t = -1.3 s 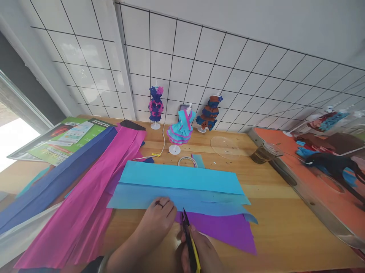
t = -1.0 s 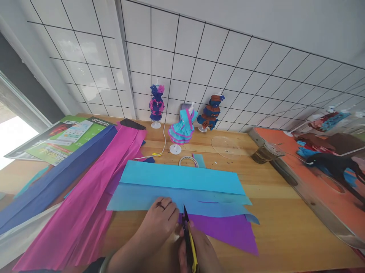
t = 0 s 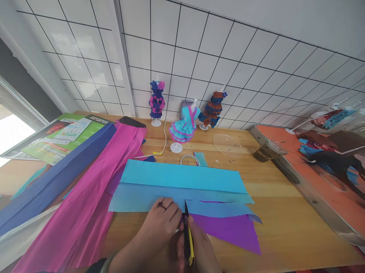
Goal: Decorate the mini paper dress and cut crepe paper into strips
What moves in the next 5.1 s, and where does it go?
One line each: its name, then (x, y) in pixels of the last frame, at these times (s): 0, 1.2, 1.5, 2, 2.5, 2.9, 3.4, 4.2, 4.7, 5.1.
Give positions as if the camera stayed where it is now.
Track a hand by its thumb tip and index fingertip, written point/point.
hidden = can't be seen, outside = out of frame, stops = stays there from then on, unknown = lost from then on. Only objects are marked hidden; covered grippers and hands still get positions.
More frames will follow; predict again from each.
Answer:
yellow and black thread snips: (189, 234) (188, 231) (188, 229) (188, 229) (195, 238) (266, 209) (280, 208) (290, 213) stops
narrow turquoise crepe paper strip: (222, 209) (222, 209) (222, 209) (222, 209) (222, 209) (222, 209) (222, 209) (221, 209) (239, 212) (284, 221)
left hand: (177, 214)/(179, 218) (176, 215)/(178, 218) (176, 214)/(178, 219) (175, 214)/(178, 219) (177, 216)/(177, 218) (172, 212)/(177, 215) (170, 210)/(180, 210) (172, 210)/(181, 210) (175, 210)/(184, 209) (177, 208)/(184, 210)
right hand: (191, 214)/(176, 227) (195, 210)/(174, 224) (194, 208)/(176, 222) (188, 210)/(178, 223) (195, 217)/(182, 233) (263, 211)/(258, 205) (270, 216)/(266, 203) (257, 222)/(245, 210) (274, 225)/(260, 212) (264, 200)/(250, 185)

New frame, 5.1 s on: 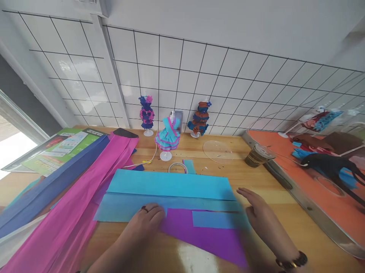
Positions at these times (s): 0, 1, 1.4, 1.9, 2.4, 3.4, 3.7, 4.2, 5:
large turquoise crepe paper sheet: (169, 193) (167, 202) (168, 212) (171, 217) (162, 217) (61, 181) (70, 191) (67, 193) (67, 193)
narrow turquoise crepe paper strip: (222, 220) (222, 220) (222, 220) (222, 220) (222, 220) (222, 220) (240, 222) (236, 217) (212, 195)
left hand: (158, 217)/(166, 218) (154, 214)/(157, 221) (156, 227)/(152, 239) (153, 211)/(158, 196) (129, 213)/(136, 217) (51, 189)/(55, 191) (58, 188)/(41, 181) (147, 214)/(150, 203) (147, 216)/(152, 201)
right hand: (250, 207)/(236, 192) (208, 199)/(203, 201) (206, 233)/(204, 236) (212, 210)/(207, 204) (217, 217)/(209, 217) (156, 202)/(151, 184) (197, 215)/(188, 204) (228, 226)/(213, 216) (221, 198)/(210, 195)

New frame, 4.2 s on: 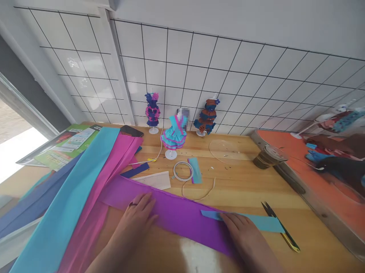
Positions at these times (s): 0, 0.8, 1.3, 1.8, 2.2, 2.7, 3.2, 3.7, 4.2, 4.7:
narrow turquoise crepe paper strip: (244, 221) (219, 197) (186, 216) (176, 207) (169, 208) (178, 204) (214, 198) (191, 182) (187, 170) (185, 169)
white tape roll: (183, 171) (183, 171) (183, 171) (183, 171) (184, 173) (203, 176) (249, 173) (235, 173) (237, 178) (208, 174)
left hand: (152, 212)/(155, 202) (152, 214)/(157, 200) (176, 218)/(184, 198) (142, 202)/(150, 187) (136, 201)/(144, 191) (157, 184)/(161, 178) (195, 170)/(197, 172) (171, 168)/(172, 161) (197, 186)/(197, 181) (198, 187)/(199, 179)
right hand: (235, 230)/(219, 218) (229, 200)/(216, 196) (200, 215)/(187, 209) (198, 196)/(190, 193) (189, 183)/(185, 184) (209, 182)/(206, 183) (252, 189)/(248, 184) (246, 190)/(240, 184) (247, 194)/(241, 188) (217, 184)/(212, 184)

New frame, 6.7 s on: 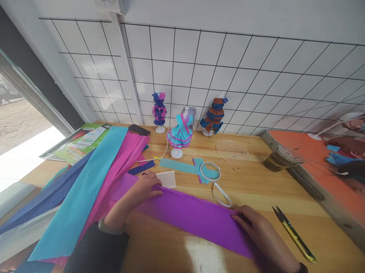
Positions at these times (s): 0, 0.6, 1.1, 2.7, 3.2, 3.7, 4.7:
purple crepe paper sheet: (182, 211) (185, 196) (178, 203) stops
left hand: (163, 192)/(162, 187) (152, 176)/(154, 179) unknown
right hand: (235, 216)/(231, 216) (246, 215)/(242, 214) (235, 241)/(228, 236) (244, 255)/(237, 246) unknown

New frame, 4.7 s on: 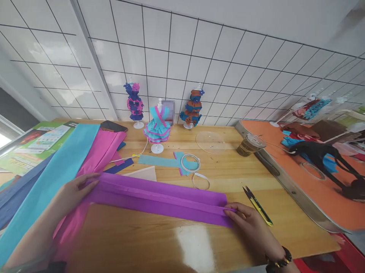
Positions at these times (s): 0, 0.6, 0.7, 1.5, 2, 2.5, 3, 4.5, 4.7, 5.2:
left hand: (99, 182)/(100, 175) (99, 181)/(100, 175) (99, 181)/(100, 175) (95, 182)/(97, 177) (93, 180)/(95, 177) (93, 187)/(95, 175) (88, 181)/(91, 179) (146, 194)/(146, 195) (172, 213)/(168, 213) (170, 207)/(169, 214)
right hand: (226, 211)/(222, 212) (229, 211)/(224, 212) (229, 211)/(224, 212) (223, 214)/(222, 215) (221, 215)/(221, 215) (221, 214)/(221, 215) (221, 214)/(221, 215) (224, 220)/(222, 217) (227, 220)/(223, 217) (221, 210)/(218, 203)

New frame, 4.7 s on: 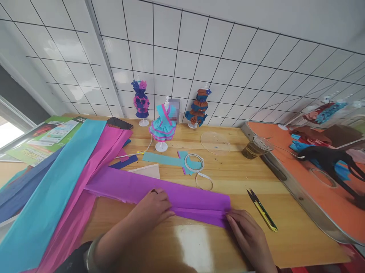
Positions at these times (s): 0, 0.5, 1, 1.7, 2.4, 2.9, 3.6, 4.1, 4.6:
purple crepe paper sheet: (160, 194) (159, 194) (159, 194) (159, 195) (160, 195) (161, 195) (172, 199) (213, 213) (269, 144)
left hand: (174, 211)/(170, 211) (173, 205)/(171, 211) (171, 202)/(171, 210) (170, 201)/(176, 197) (170, 201)/(176, 198) (171, 204)/(176, 203) (172, 210)/(170, 210) (181, 240)/(182, 205) (191, 214)/(199, 216)
right hand: (230, 222)/(226, 218) (224, 211)/(221, 204) (225, 210)/(223, 213) (224, 208)/(221, 212) (227, 202)/(222, 201) (207, 197)/(206, 196) (207, 208)/(197, 199) unknown

